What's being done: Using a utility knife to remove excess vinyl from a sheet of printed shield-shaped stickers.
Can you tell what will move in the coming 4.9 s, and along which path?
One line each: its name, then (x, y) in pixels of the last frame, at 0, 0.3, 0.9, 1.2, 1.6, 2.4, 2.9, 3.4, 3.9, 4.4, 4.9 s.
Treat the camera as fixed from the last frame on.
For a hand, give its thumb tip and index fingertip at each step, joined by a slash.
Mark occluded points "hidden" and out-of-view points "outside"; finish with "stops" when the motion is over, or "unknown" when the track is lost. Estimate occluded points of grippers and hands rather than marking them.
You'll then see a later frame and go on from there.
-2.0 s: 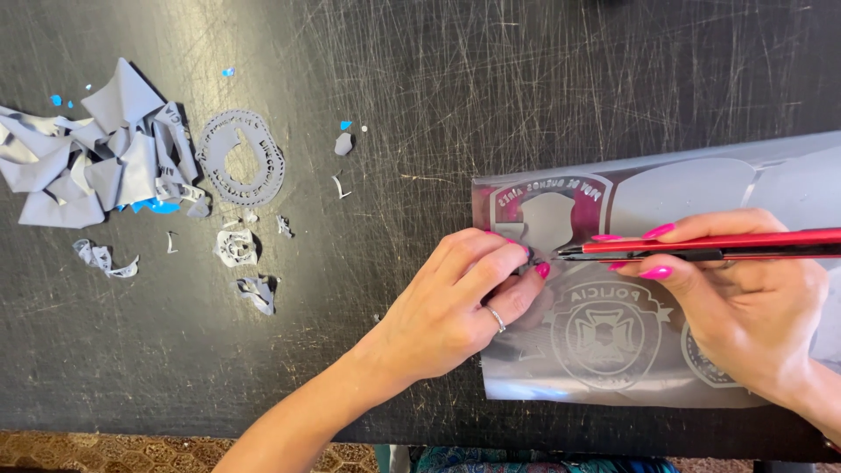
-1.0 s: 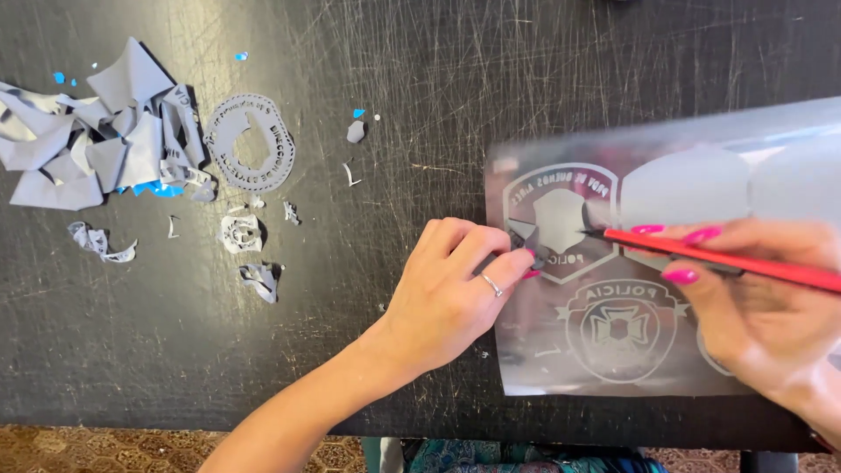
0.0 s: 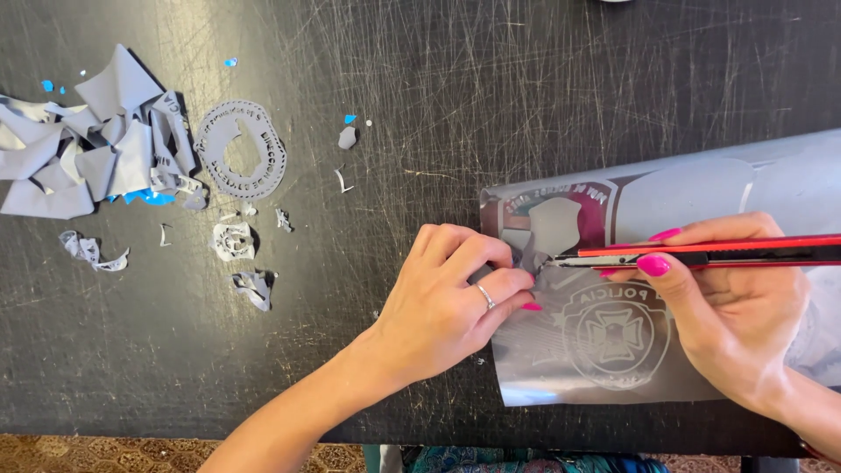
red and black utility knife: (703, 254) (708, 254) (710, 252) (708, 253) (705, 253) (719, 245) (717, 249) (705, 252) (705, 251) (709, 250) (736, 226)
gray vinyl scrap: (523, 252) (523, 245) (521, 243) (518, 241) (517, 236) (516, 244) (517, 246) (511, 244) (507, 244) (472, 242) (213, 165)
left hand: (534, 289)/(525, 279) (525, 266)/(525, 261) (480, 259)/(518, 250) (469, 255)/(516, 244) (503, 256)/(521, 238) (496, 249)/(512, 252) (484, 254)/(502, 260) (477, 269)/(496, 270) (462, 264)/(478, 274) (441, 238)/(446, 251) (214, 154)/(210, 126)
right hand: (651, 252)/(671, 253) (656, 251)/(678, 250) (651, 256)/(673, 248) (651, 254)/(674, 245) (649, 255)/(672, 248) (673, 244)/(692, 237) (666, 249)/(684, 243) (650, 257)/(671, 242) (647, 257)/(671, 241) (642, 255)/(637, 254) (692, 228)/(701, 220)

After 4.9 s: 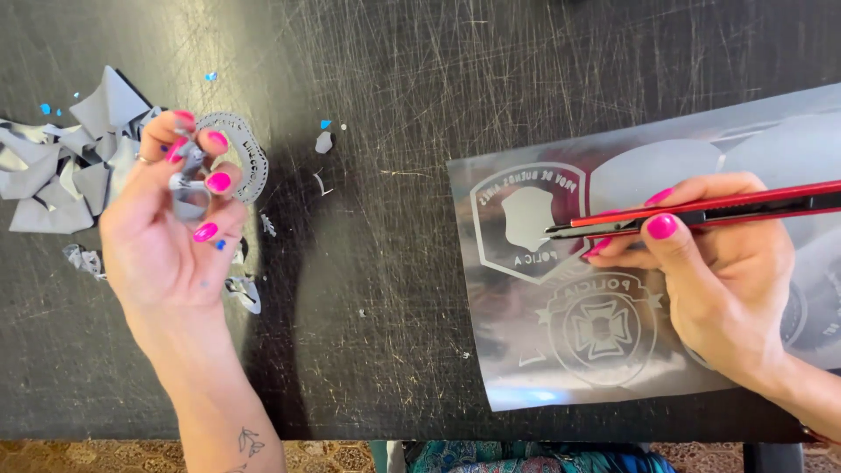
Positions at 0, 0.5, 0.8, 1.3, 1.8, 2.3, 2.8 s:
red and black utility knife: (699, 214) (712, 224) (706, 229) (733, 223) (752, 222) (711, 229) (712, 227)
clear sheet of gray shield stickers: (696, 250) (696, 250) (696, 250) (710, 256) (703, 260) (708, 256) (711, 258)
gray vinyl scrap: (189, 180) (231, 217) (251, 235) stops
left hand: (187, 170)/(178, 144) (272, 230)/(250, 182) (482, 324)/(485, 289) (511, 320)/(540, 264) (551, 319)/(557, 274) (547, 318)/(537, 266) (541, 318)/(544, 264)
right hand: (657, 217)/(666, 209) (674, 220)/(689, 215) (667, 223)/(681, 219) (683, 220)/(701, 214) (704, 214)/(709, 211) (653, 233)/(653, 229) (654, 230)/(650, 232)

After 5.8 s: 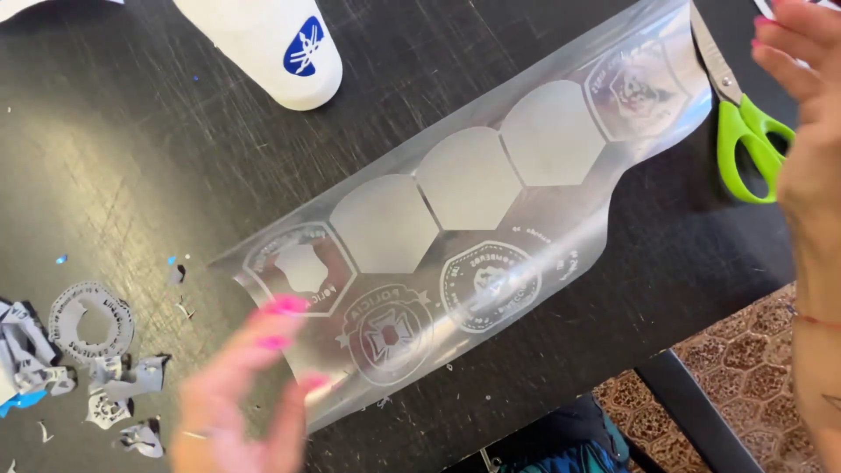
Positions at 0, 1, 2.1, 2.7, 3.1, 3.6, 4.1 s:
red and black utility knife: hidden (479, 121) (434, 125) (426, 13) hidden outside outside
clear sheet of gray shield stickers: (467, 217) (467, 217) (189, 340) (154, 322) stops
left hand: (331, 371)/(298, 321) outside/(175, 427) (396, 310)/(364, 269) (236, 234)/(151, 130) outside outside outside
right hand: (798, 51)/(767, 4) (467, 170)/(448, 133) (410, 140)/(410, 131) (385, 45)/(377, 30) unknown

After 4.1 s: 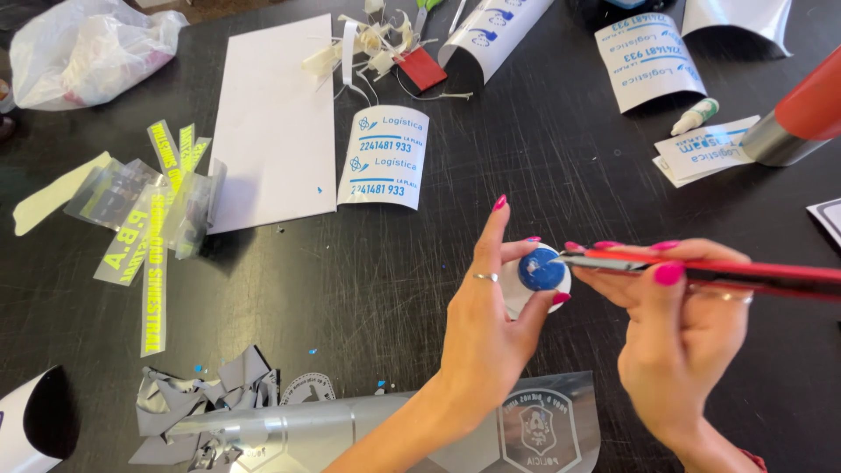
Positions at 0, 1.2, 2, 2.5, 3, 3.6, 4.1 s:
red and black utility knife: (710, 273) (626, 404) (616, 391) stops
clear sheet of gray shield stickers: (374, 444) (385, 464) (379, 453) stops
left hand: (557, 290)/(500, 205) (518, 461)/(519, 446) (516, 451)/(522, 422) (527, 466)/(529, 421) (526, 461)/(527, 422) stops
right hand: (662, 257)/(646, 258) (595, 402)/(599, 393) (589, 387)/(589, 404) (591, 389)/(580, 396) (592, 390)/(579, 396) (590, 390)/(577, 397) (594, 384)/(587, 408)

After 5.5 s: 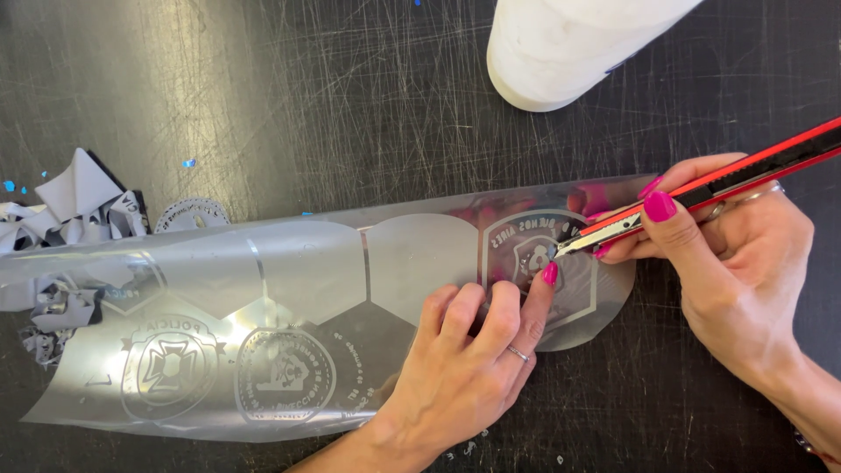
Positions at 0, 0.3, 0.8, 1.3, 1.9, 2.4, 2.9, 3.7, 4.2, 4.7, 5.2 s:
red and black utility knife: (703, 191) (703, 192) (700, 201) (703, 205) (701, 205) (703, 205) (705, 203) (712, 202) (726, 196) (748, 194) (744, 196)
left hand: (525, 330)/(547, 279) (527, 332)/(548, 279) (530, 327)/(548, 275) (527, 330)/(548, 273) (528, 333)/(545, 273) (527, 330)/(548, 275) (524, 328)/(542, 272) (528, 324)/(544, 275) (542, 335)/(560, 275) (508, 331)/(544, 272) (529, 336)/(564, 271)
right hand: (645, 195)/(647, 201) (648, 197)/(645, 217) (652, 197)/(638, 239) (653, 206)/(654, 286) (650, 208)/(632, 259) (655, 204)/(628, 253) (656, 205)/(648, 271) (665, 204)/(668, 295) (693, 188)/(688, 197) (715, 184)/(709, 183) (713, 186)/(709, 183)

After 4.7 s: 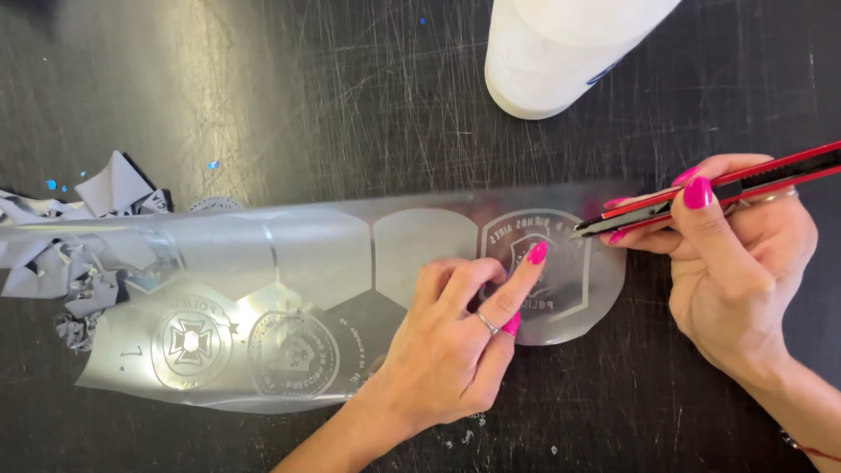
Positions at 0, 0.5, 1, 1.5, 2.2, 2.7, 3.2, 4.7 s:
red and black utility knife: (720, 191) (717, 193) (688, 204) (686, 205) (680, 204) (680, 198) (691, 195) (748, 187)
left hand: (502, 318)/(534, 262) (523, 325)/(555, 263) (512, 321)/(534, 264) (520, 327)/(537, 264) (523, 325)/(533, 266) (516, 321)/(534, 260) (520, 318)/(542, 254) (510, 319)/(511, 303)
right hand: (690, 182)/(686, 181) (688, 184)/(687, 181) (651, 197)/(649, 284) (645, 199)/(635, 271) (640, 203)/(637, 275) (642, 195)/(646, 265) (667, 183)/(668, 188) (715, 184)/(706, 186)

